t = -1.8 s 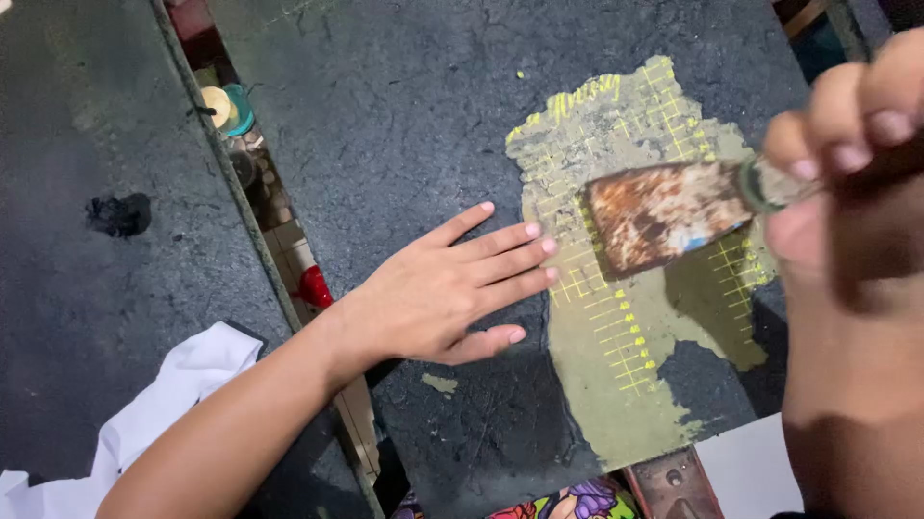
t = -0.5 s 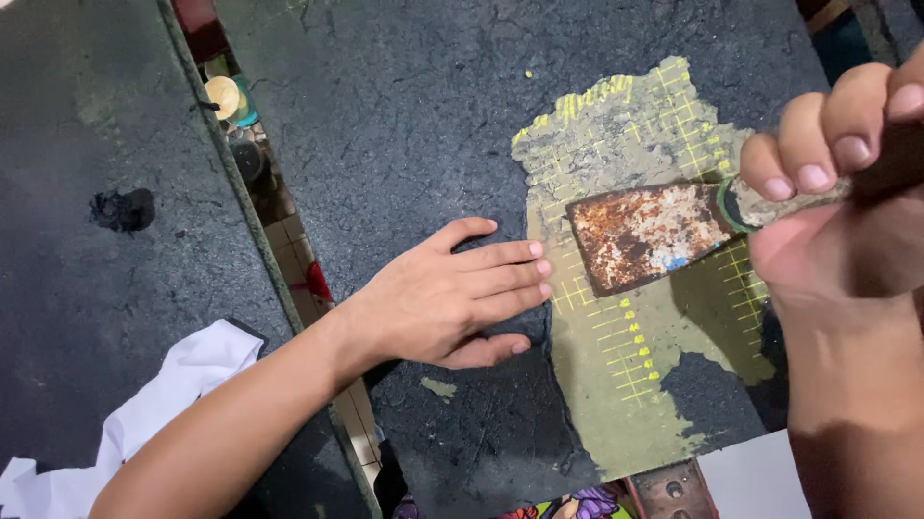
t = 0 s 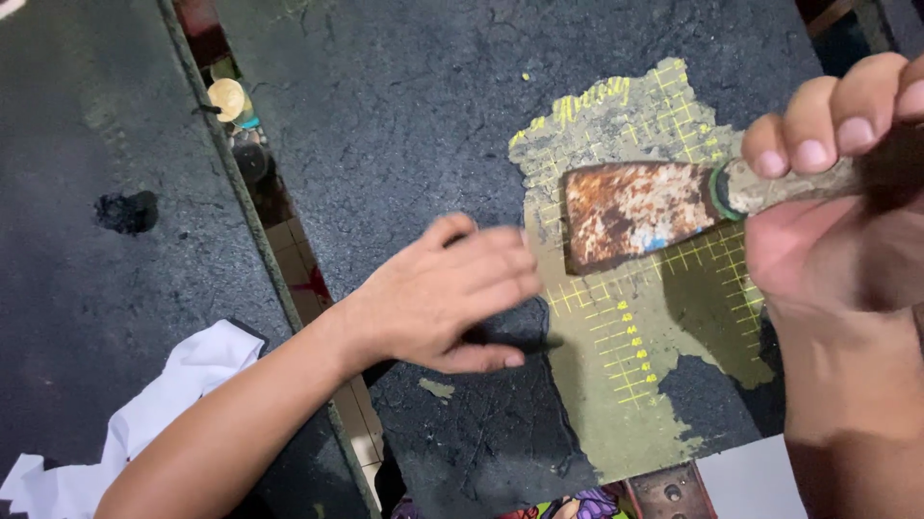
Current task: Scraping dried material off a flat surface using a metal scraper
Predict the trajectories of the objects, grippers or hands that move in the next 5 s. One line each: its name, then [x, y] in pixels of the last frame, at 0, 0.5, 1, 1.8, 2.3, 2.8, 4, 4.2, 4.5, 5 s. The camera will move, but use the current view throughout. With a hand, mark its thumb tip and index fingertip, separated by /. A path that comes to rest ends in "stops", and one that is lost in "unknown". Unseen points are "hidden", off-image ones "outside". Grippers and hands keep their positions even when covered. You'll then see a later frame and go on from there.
rusty metal scraper: [718, 192] [701, 185] [718, 184] [752, 229] [741, 332] [706, 319] [669, 311] [665, 311] [665, 314] [846, 345]
left hand: [525, 355]/[542, 278] [514, 318]/[530, 245] [497, 317]/[519, 239] [523, 386]/[561, 314] [527, 416]/[555, 344] [528, 408]/[540, 349] [524, 403]/[529, 353] [525, 403]/[507, 359] [522, 402]/[502, 362] [519, 415]/[558, 334]
right hand: [917, 107]/[900, 122] [901, 105]/[880, 105] [911, 89]/[893, 110] outside outside outside/[886, 299] [871, 290]/[824, 291] [855, 274]/[819, 291] [858, 286]/[825, 298] [826, 394]/[867, 327]

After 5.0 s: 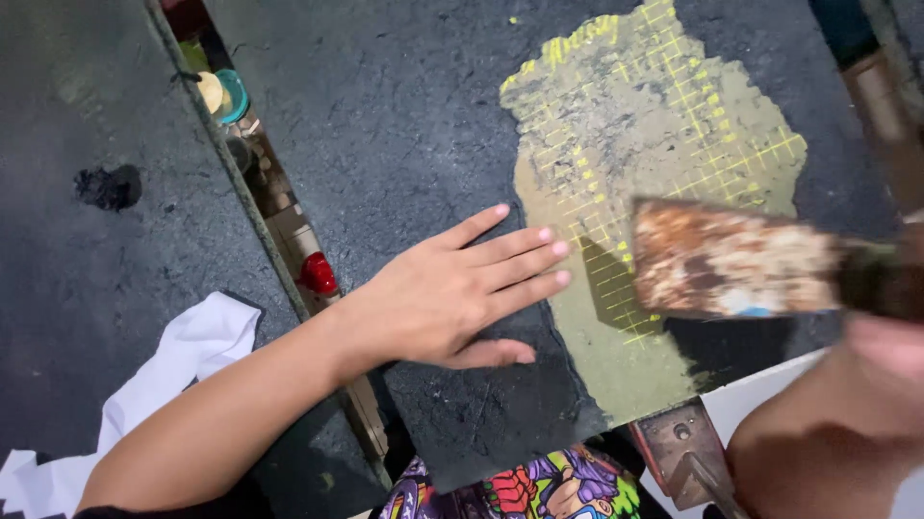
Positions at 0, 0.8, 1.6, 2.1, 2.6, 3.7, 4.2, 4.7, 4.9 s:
rusty metal scraper: [845, 274] [785, 346] [779, 449] [764, 453] [768, 498] outside [748, 488] [736, 495] [734, 503]
left hand: [530, 360]/[563, 278] [553, 345]/[563, 298] [565, 480]/[595, 428] [538, 480]/[625, 415] [572, 456]/[601, 418] [557, 439]/[605, 410] stops
right hand: [828, 324]/[863, 254] outside outside outside outside/[900, 488] outside outside/[879, 511] outside/[850, 510] outside/[840, 511]

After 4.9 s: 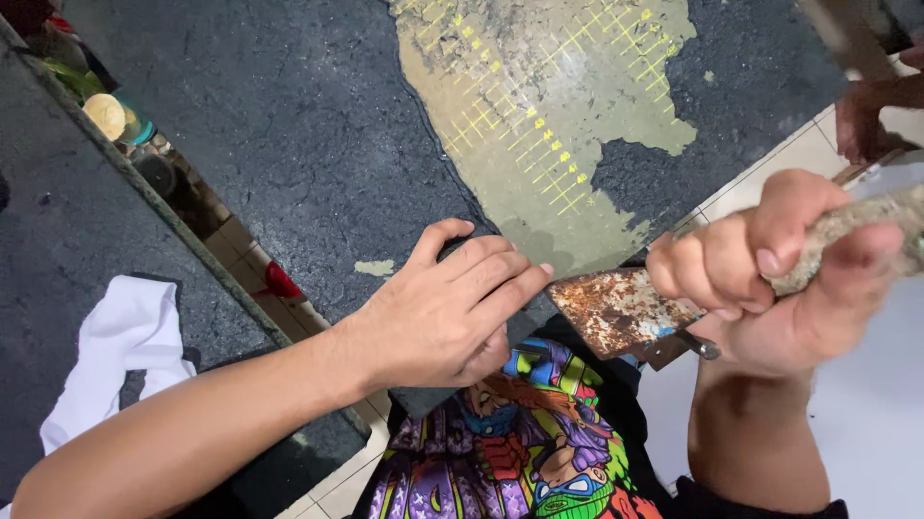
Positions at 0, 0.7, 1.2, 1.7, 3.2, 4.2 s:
rusty metal scraper: [668, 296] [652, 293] [658, 289] [668, 287] [659, 267] [700, 265]
left hand: [503, 320]/[544, 272] [505, 323]/[541, 257] [506, 328]/[539, 257] [508, 313]/[529, 266] [501, 306]/[503, 291] [532, 351]/[540, 311]
right hand: [880, 232]/[772, 266] [872, 211]/[764, 253] [879, 227]/[769, 264] [866, 198]/[774, 242] [776, 167]/[732, 213] outside/[826, 257]

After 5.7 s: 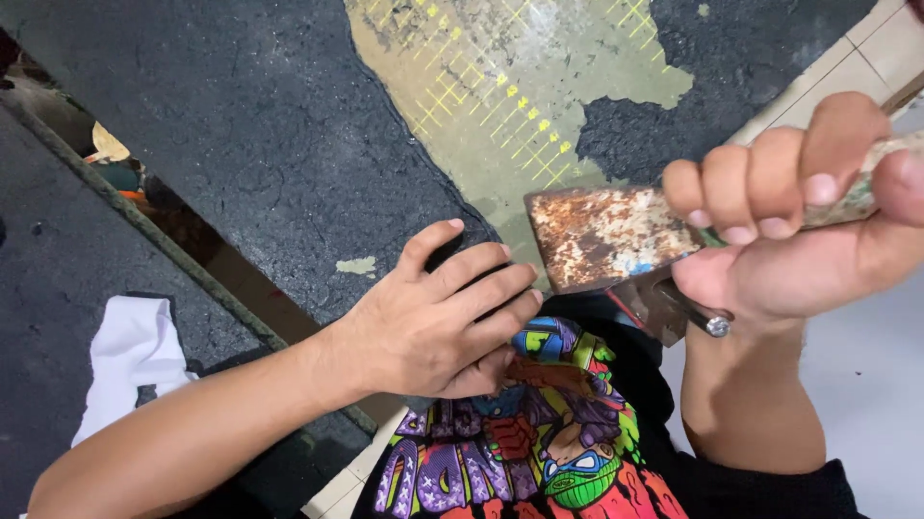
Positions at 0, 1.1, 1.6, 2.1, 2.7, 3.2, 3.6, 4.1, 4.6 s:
rusty metal scraper: [690, 228] [674, 233] [657, 236] [661, 240] [666, 240] [641, 244] [711, 221] [642, 226] [645, 289]
left hand: [512, 348]/[533, 298] [508, 338]/[530, 285] [508, 342]/[526, 295] [522, 345]/[536, 282] [530, 344]/[513, 298] [530, 347]/[496, 316] [475, 286]/[496, 254] [502, 338]/[523, 293] [499, 335]/[514, 305]
right hand: [889, 161]/[813, 195] [866, 180]/[801, 203] [835, 177]/[778, 201] [852, 182]/[790, 203] [859, 189]/[785, 208] [795, 189]/[750, 218] outside/[895, 78] outside/[834, 171] [835, 266]/[821, 210]

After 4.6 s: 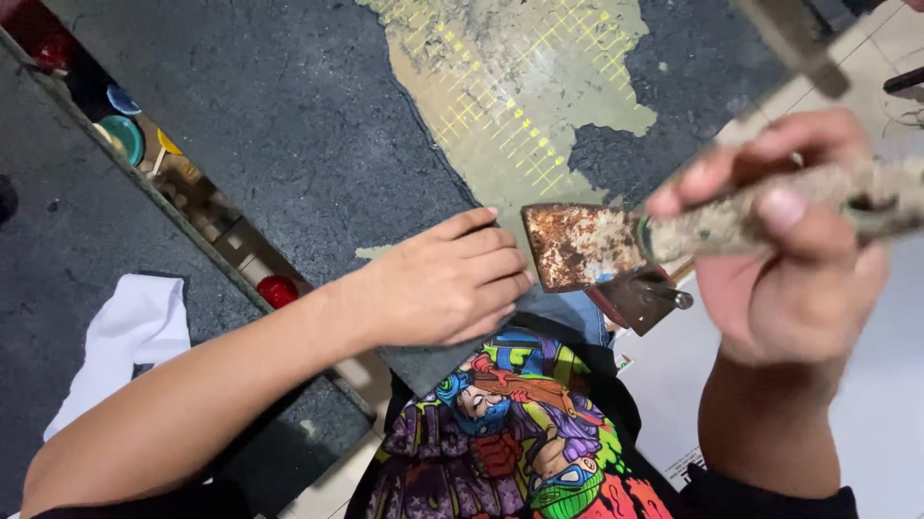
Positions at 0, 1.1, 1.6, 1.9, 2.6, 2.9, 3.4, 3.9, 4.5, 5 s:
rusty metal scraper: [644, 238] [550, 111] [559, 171] [594, 194] [644, 367] [642, 365] [643, 370] [639, 364] [637, 358] [621, 350]
left hand: [511, 308]/[522, 284] [453, 275]/[390, 185] [490, 261]/[438, 191] [501, 294]/[458, 217] [524, 350]/[468, 262] [522, 340]/[473, 263] [525, 343]/[469, 262] [529, 348]/[471, 259] [521, 339]/[470, 260] [514, 339]/[472, 264]
right hand: [773, 204]/[761, 171] [667, 56]/[698, 18] [626, 198]/[588, 141] [634, 230]/[609, 157] [696, 398]/[649, 350] [678, 394]/[643, 342] [681, 408]/[644, 355] [681, 405]/[642, 345] [680, 399]/[632, 345] [657, 415]/[628, 334]

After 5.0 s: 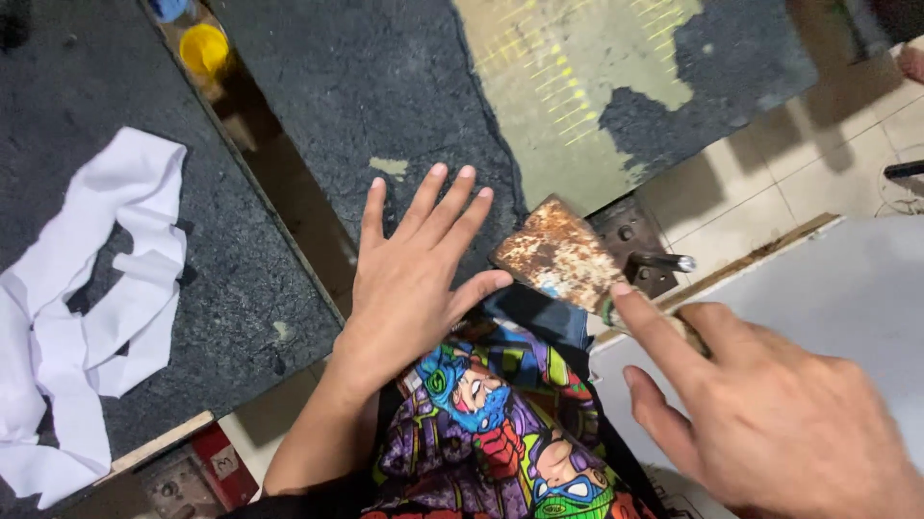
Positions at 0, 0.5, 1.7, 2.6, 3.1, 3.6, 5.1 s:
rusty metal scraper: [615, 303] [626, 303] outside outside [652, 93] [689, 155] [675, 200]
left hand: [512, 275]/[487, 192] [510, 284]/[501, 193] [521, 34]/outside [475, 113]/[463, 27] [499, 220]/[479, 149] [509, 270]/[544, 224] [510, 262]/[531, 201]
right hand: [638, 370]/[626, 287] [635, 355]/[627, 284] outside outside [667, 47]/[638, 88] [734, 110]/[709, 132] [691, 191]/[671, 206]

